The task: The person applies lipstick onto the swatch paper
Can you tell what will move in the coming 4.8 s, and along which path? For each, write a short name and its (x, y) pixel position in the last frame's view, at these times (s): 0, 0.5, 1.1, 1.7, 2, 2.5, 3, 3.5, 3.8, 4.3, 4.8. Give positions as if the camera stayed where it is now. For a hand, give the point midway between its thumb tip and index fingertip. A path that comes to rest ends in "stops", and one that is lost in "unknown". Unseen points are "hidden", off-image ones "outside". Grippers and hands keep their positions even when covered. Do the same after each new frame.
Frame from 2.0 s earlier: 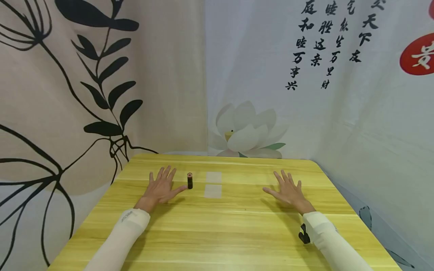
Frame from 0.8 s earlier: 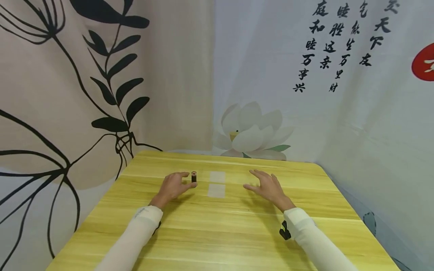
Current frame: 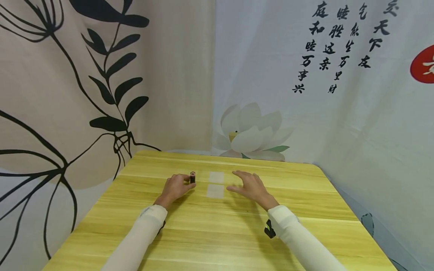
black lipstick tube: (193, 180) (193, 180) (202, 181) (213, 179) (216, 180) (220, 181) stops
lipstick cap: (193, 175) (193, 174) (203, 177) (220, 174) (223, 177) (227, 178) (227, 179) (229, 179) stops
left hand: (190, 182) (191, 184) (200, 183) (212, 180) (217, 181) (221, 183) stops
right hand: (226, 180) (223, 181) (220, 181) (217, 176) (219, 178) (222, 179) (222, 181) stops

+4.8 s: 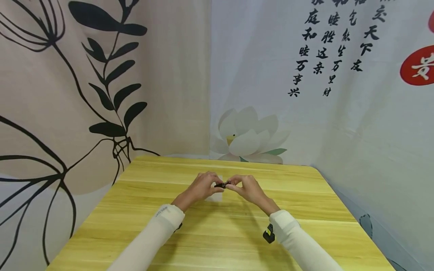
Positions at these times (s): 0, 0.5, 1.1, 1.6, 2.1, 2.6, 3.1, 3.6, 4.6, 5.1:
black lipstick tube: (219, 186) (222, 186) (214, 184) (210, 183) (206, 183) (205, 184) (204, 185) (213, 182) (218, 182) (220, 181)
lipstick cap: (228, 184) (230, 184) (236, 182) (249, 178) (272, 185) (276, 192) stops
left hand: (220, 189) (221, 190) (212, 187) (207, 185) (204, 186) (202, 187) (201, 188) (210, 185) (217, 188) (217, 188)
right hand: (223, 185) (224, 185) (231, 182) (247, 177) (268, 183) (272, 190) (271, 192) (237, 179) (215, 183) (215, 182)

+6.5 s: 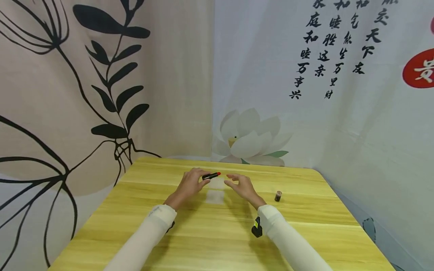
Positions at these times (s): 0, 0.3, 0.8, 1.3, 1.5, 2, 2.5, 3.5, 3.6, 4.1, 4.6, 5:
black lipstick tube: (211, 176) (207, 178) (210, 178) (213, 177) (214, 177) (214, 179) (213, 183) (212, 181) (211, 180) (210, 180) (208, 184) (209, 188)
left hand: (207, 177) (203, 180) (206, 179) (207, 177) (208, 178) (208, 179) (207, 183) (206, 181) (206, 180) (206, 180) (204, 185) (205, 189)
right hand: (221, 179) (219, 181) (218, 184) (218, 185) (218, 185) (218, 185) (218, 185) (218, 185) (219, 185) (219, 182) (216, 191) (215, 196)

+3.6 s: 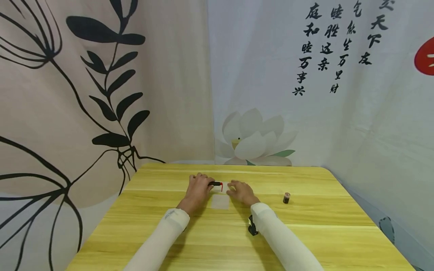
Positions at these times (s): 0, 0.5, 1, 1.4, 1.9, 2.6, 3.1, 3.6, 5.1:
black lipstick tube: (215, 184) (214, 184) (212, 188) (213, 192) (213, 194) (215, 194) (216, 197) (215, 199) (215, 205)
left hand: (210, 184) (210, 184) (208, 189) (209, 194) (209, 195) (210, 195) (210, 198) (209, 200) (209, 207)
right hand: (223, 188) (224, 185) (220, 195) (220, 200) stops

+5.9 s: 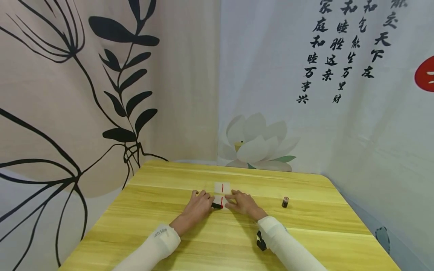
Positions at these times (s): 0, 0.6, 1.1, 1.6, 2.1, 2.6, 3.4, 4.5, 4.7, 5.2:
black lipstick tube: (217, 206) (216, 199) (215, 190) (226, 183) (228, 184) (228, 185) (226, 189) (225, 191) (221, 191) (219, 191)
left hand: (209, 205) (209, 201) (211, 193) (221, 188) (223, 188) (224, 188) (224, 191) (221, 192) (218, 194) (216, 195)
right hand: (222, 201) (222, 201) (221, 192) (221, 185) (223, 185) (223, 185) (224, 185) (236, 185) (254, 185) (279, 201)

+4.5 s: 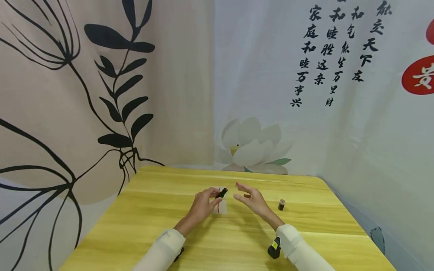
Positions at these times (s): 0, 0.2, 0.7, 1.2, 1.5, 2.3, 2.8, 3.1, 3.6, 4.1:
black lipstick tube: (221, 194) (218, 195) (216, 195) (217, 194) (224, 195) (227, 197) (228, 197) (227, 199) (212, 189) (195, 188)
lipstick cap: (281, 205) (281, 204) (280, 203) (270, 198) (252, 187) (234, 191) (234, 193) (233, 196) (218, 184) (196, 182)
left hand: (217, 196) (214, 197) (212, 198) (214, 197) (221, 198) (226, 198) (226, 199) (226, 201) (211, 192) (194, 191)
right hand: (232, 188) (250, 188) (275, 204) (266, 196) (251, 185) (232, 189) (229, 193) (229, 195) (229, 192) (232, 199)

